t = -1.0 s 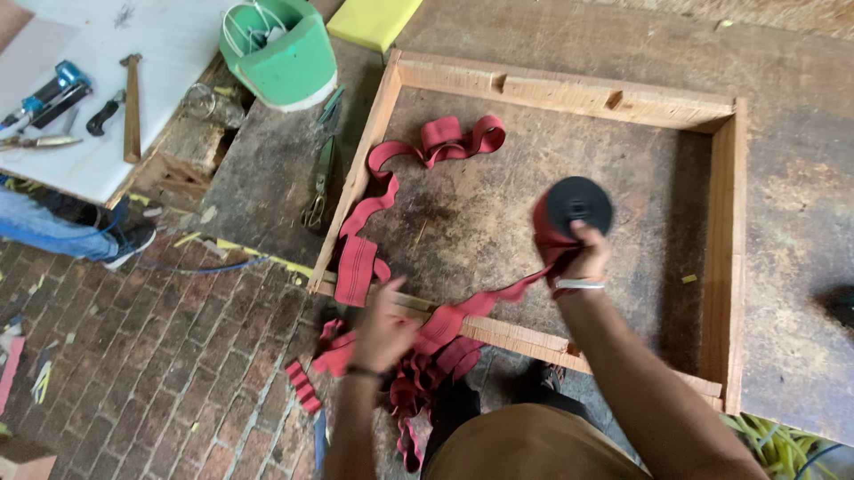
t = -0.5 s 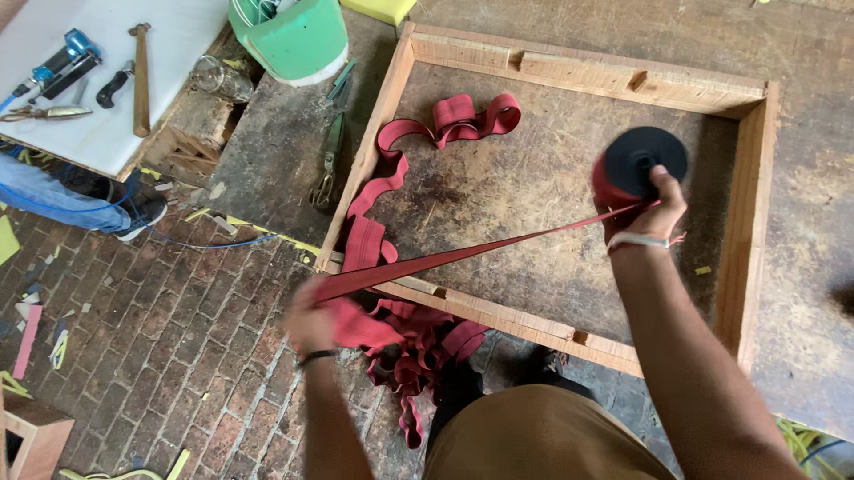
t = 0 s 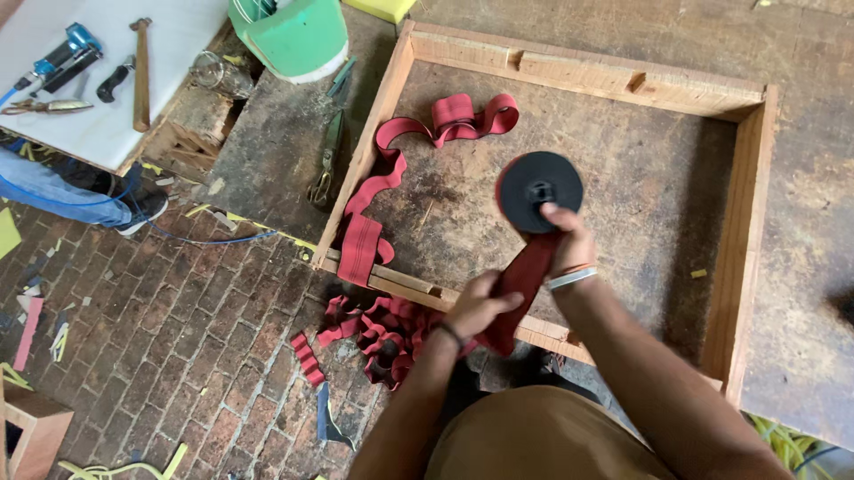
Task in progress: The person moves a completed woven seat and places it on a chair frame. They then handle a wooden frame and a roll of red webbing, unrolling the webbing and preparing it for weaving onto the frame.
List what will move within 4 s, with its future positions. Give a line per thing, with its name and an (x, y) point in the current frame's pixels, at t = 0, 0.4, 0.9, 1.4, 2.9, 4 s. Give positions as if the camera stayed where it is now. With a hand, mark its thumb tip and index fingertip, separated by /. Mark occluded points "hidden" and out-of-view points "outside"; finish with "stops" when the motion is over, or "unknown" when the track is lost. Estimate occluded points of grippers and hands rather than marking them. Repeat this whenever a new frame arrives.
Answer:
roll of red webbing: (538, 195) (608, 183) (616, 139) (493, 89) (479, 116) (540, 179)
left hand: (512, 294)/(509, 274) (333, 284)/(319, 272) (399, 269)/(399, 259) (433, 325)/(435, 309) (401, 285)/(378, 256) (453, 287)/(427, 251)
right hand: (556, 206)/(546, 193) (608, 180)/(596, 162) (456, 307)/(451, 281) (480, 282)/(468, 283) (474, 227)/(468, 230) (486, 259)/(495, 259)

